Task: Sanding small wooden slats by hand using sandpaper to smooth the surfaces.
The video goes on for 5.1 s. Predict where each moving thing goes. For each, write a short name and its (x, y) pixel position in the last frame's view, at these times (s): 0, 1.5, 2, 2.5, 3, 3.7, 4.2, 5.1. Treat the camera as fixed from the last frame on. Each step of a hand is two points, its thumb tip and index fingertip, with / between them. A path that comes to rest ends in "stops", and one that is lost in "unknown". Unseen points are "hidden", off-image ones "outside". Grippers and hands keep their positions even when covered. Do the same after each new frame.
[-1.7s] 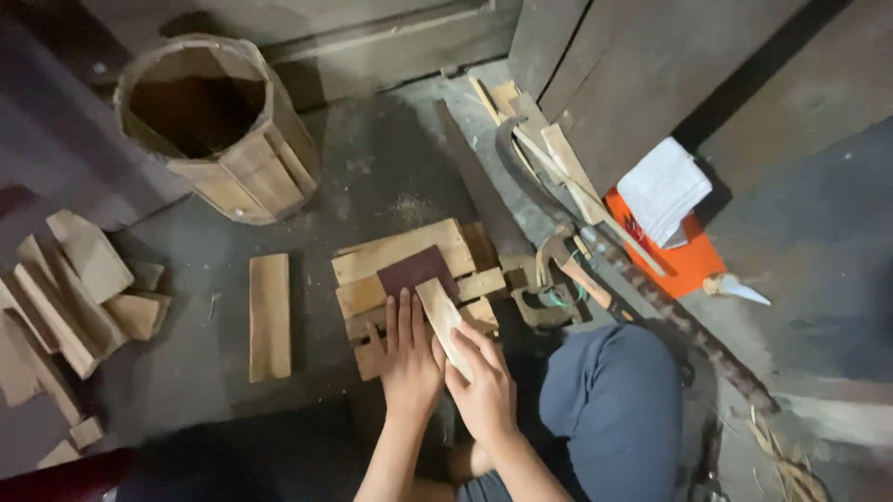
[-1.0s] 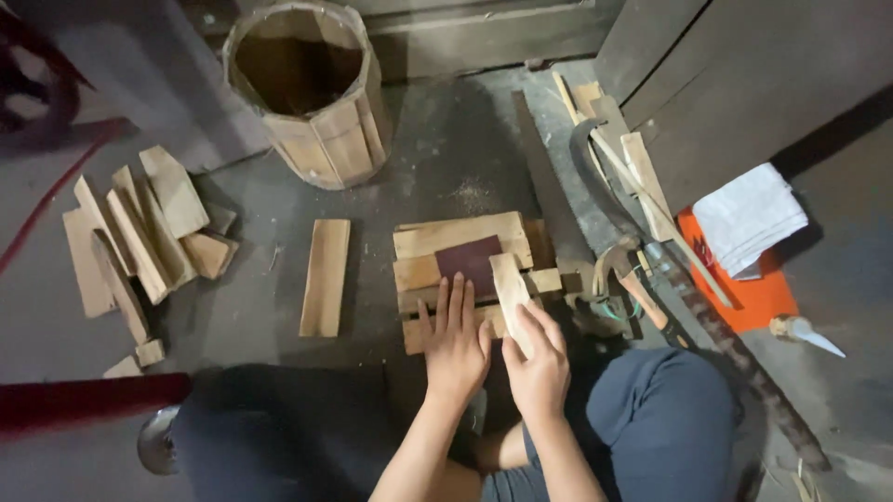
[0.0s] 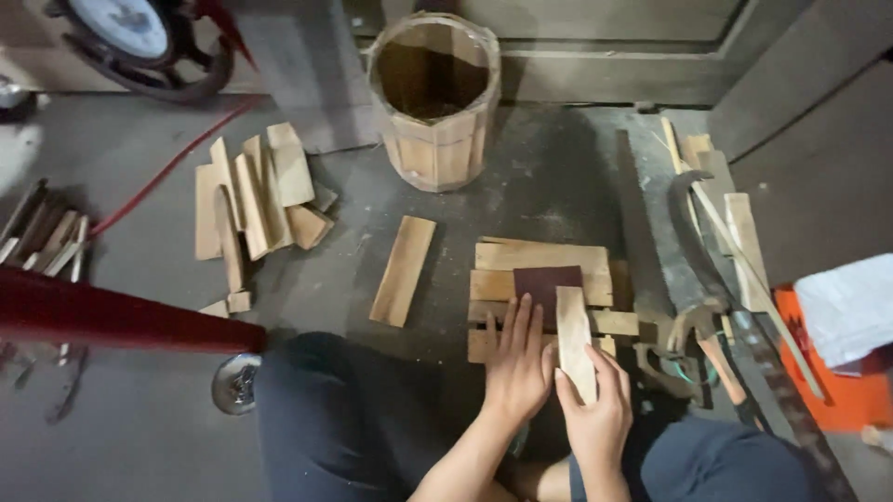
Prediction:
right hand: (562, 378)/(588, 349) (569, 381)/(578, 354) (567, 383)/(576, 356) (559, 384)/(568, 359) (559, 386)/(568, 358) (560, 381)/(567, 356) (566, 383)/(573, 356) (558, 382)/(565, 357)

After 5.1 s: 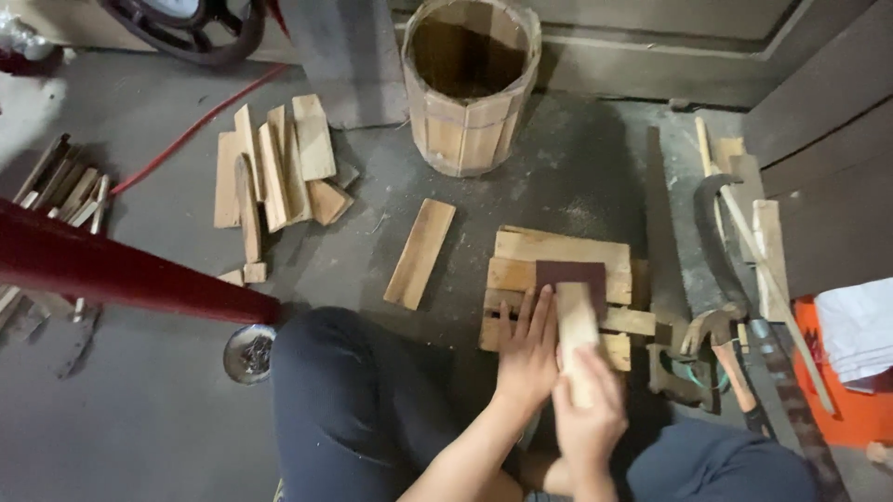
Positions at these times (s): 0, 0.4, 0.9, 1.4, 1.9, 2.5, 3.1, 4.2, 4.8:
narrow wooden slat: (579, 342) (605, 342) (635, 341) (613, 347) (587, 342) (577, 333) (579, 319) (575, 339) (577, 328)
left hand: (568, 342)/(552, 298) (568, 338)/(551, 297) (580, 339)/(569, 295) (584, 313)/(577, 274) (569, 299)/(567, 260) (558, 295)/(559, 256) stops
right hand: (572, 378)/(582, 354) (581, 379)/(594, 355) (605, 380)/(617, 359) (583, 383)/(601, 353) (565, 378)/(585, 347) (560, 370)/(577, 339) (555, 355)/(570, 327) (555, 365)/(571, 338) (557, 368)/(573, 339)

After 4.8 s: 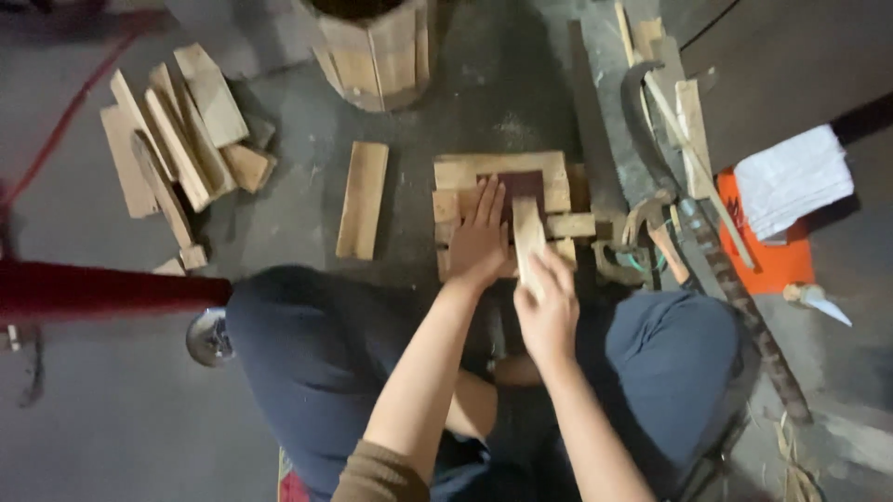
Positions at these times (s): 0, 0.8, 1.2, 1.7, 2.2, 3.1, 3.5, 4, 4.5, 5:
narrow wooden slat: (532, 248) (552, 265) (538, 270) (497, 283) (415, 267) (315, 187) (328, 208) stops
wide wooden slat: (361, 199) (361, 199) (361, 199) (361, 199) (361, 199) (361, 199) (361, 199) (368, 197) (315, 245) (298, 234)
maroon sandpaper sheet: (512, 198) (512, 198) (512, 198) (512, 198) (512, 198) (512, 198) (512, 198) (512, 198) (501, 202) (428, 190)
left hand: (507, 226)/(503, 188) (518, 273)/(502, 239) (473, 286)/(455, 248) (441, 262)/(412, 238) (396, 254)/(402, 237) (359, 190)/(340, 173) (368, 215)/(344, 191) (382, 209)/(349, 190) (289, 254)/(309, 215) (282, 243)/(313, 208)
right hand: (519, 290)/(530, 260) (589, 292)/(560, 277) (568, 299)/(544, 284) (517, 319)/(502, 294) (454, 334)/(439, 306) (484, 331)/(473, 327) (480, 332)/(470, 328) (535, 229)/(550, 223) (514, 219)/(532, 215) (422, 199)/(433, 191)

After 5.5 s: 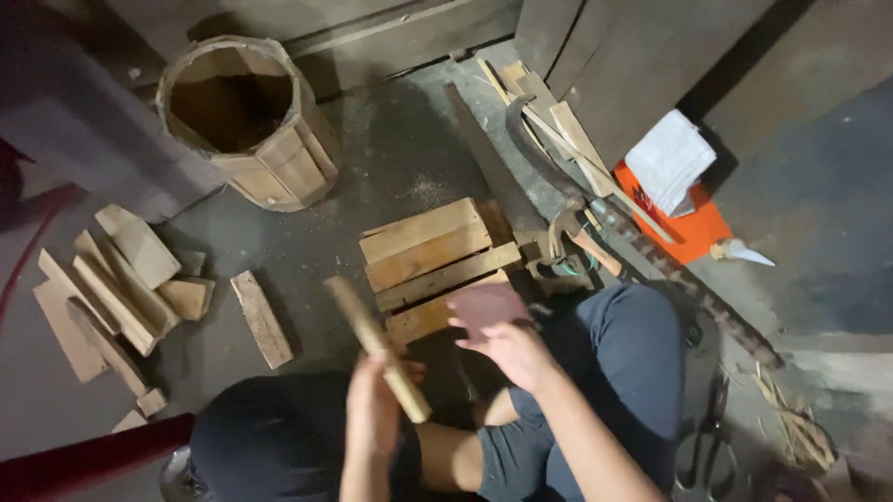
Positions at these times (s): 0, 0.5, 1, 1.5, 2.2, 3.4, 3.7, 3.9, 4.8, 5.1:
wide wooden slat: (378, 349) (473, 335) (473, 335) (479, 336) (478, 339) (475, 356) (488, 371) (472, 346) (495, 372) (497, 368)
maroon sandpaper sheet: (487, 310) (515, 305) (507, 304) (475, 315) (481, 303) (475, 314) (479, 316) (478, 303) (503, 304) (497, 306)
left hand: (379, 356)/(393, 345) (475, 358)/(461, 325) (456, 360)/(462, 323) (478, 379)/(470, 339) (495, 389)/(484, 347) (491, 398)/(480, 356) (502, 422)/(496, 376) (489, 399)/(483, 352) (511, 419)/(495, 375) (512, 417)/(495, 378)
right hand: (489, 328)/(464, 303) (508, 338)/(498, 313) (509, 305)/(488, 290) (509, 310)/(481, 304) (517, 301)/(478, 280) (517, 312)/(466, 302) (523, 310)/(470, 297) (522, 309)/(471, 298) (524, 320)/(512, 274) (521, 331)/(491, 285)

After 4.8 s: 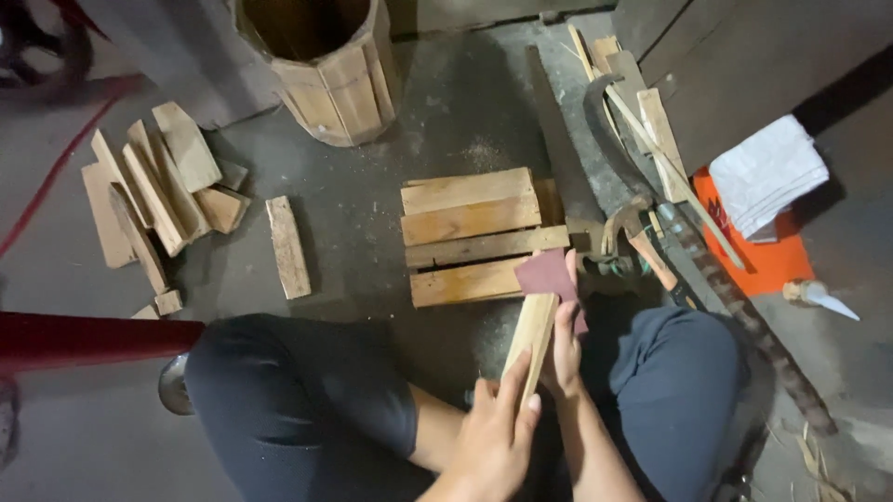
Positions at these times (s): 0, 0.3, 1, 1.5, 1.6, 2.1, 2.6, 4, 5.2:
wide wooden slat: (527, 354) (530, 351) (527, 354) (523, 345) (525, 349) (506, 340) (506, 340) (512, 334) (525, 355)
maroon sandpaper sheet: (551, 284) (548, 284) (542, 294) (543, 296) (543, 293) (529, 300) (530, 300) (535, 296) (538, 297)
left hand: (533, 407)/(523, 359) (535, 406)/(523, 362) (530, 405)/(518, 362) (520, 392)/(516, 355) (522, 398)/(516, 359) (504, 394)/(501, 361) (502, 391)/(502, 354) (504, 380)/(507, 345) (520, 398)/(518, 359)
right hand: (572, 305)/(565, 256) (571, 316)/(542, 262) (566, 315)/(538, 265) (560, 321)/(533, 280) (558, 320)/(527, 291) (545, 323)/(524, 288) (547, 323)/(523, 296) (545, 321)/(526, 281) (551, 322)/(533, 277)

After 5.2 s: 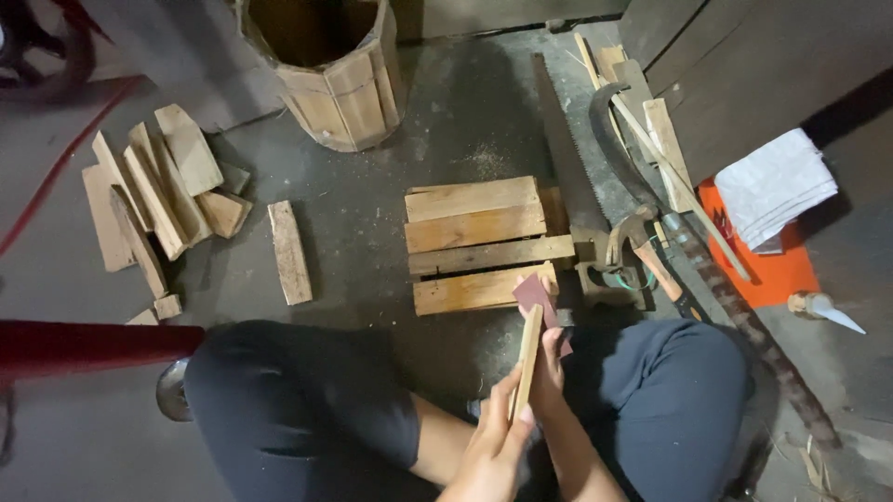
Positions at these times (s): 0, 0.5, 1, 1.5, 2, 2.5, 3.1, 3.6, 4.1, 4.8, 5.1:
wide wooden slat: (526, 365) (473, 325) (498, 326) (496, 356) (487, 359) (508, 380) (519, 376) (514, 324) (519, 348) (543, 369) (539, 368)
maroon sandpaper sheet: (540, 307) (540, 315) (536, 334) (534, 332) (531, 331) (530, 312) (519, 316) (551, 311) (554, 260) (569, 278) (565, 279)
left hand: (521, 410)/(519, 370) (484, 373)/(471, 330) (514, 388)/(487, 331) (463, 363)/(509, 378) (465, 372)/(496, 383) (480, 388)/(504, 393) (493, 389)/(508, 394) (486, 372)/(496, 357) (504, 417)/(498, 354) (544, 438)/(515, 368) (531, 439)/(512, 375)
right hand: (553, 333)/(534, 286) (548, 334)/(538, 309) (528, 317)/(503, 289) (535, 318)/(500, 288) (562, 305)/(506, 285) (574, 306)/(519, 280) (566, 308)/(513, 284) (582, 298)/(555, 247) (586, 304)/(577, 220) (614, 319)/(587, 234) (628, 324)/(567, 261)

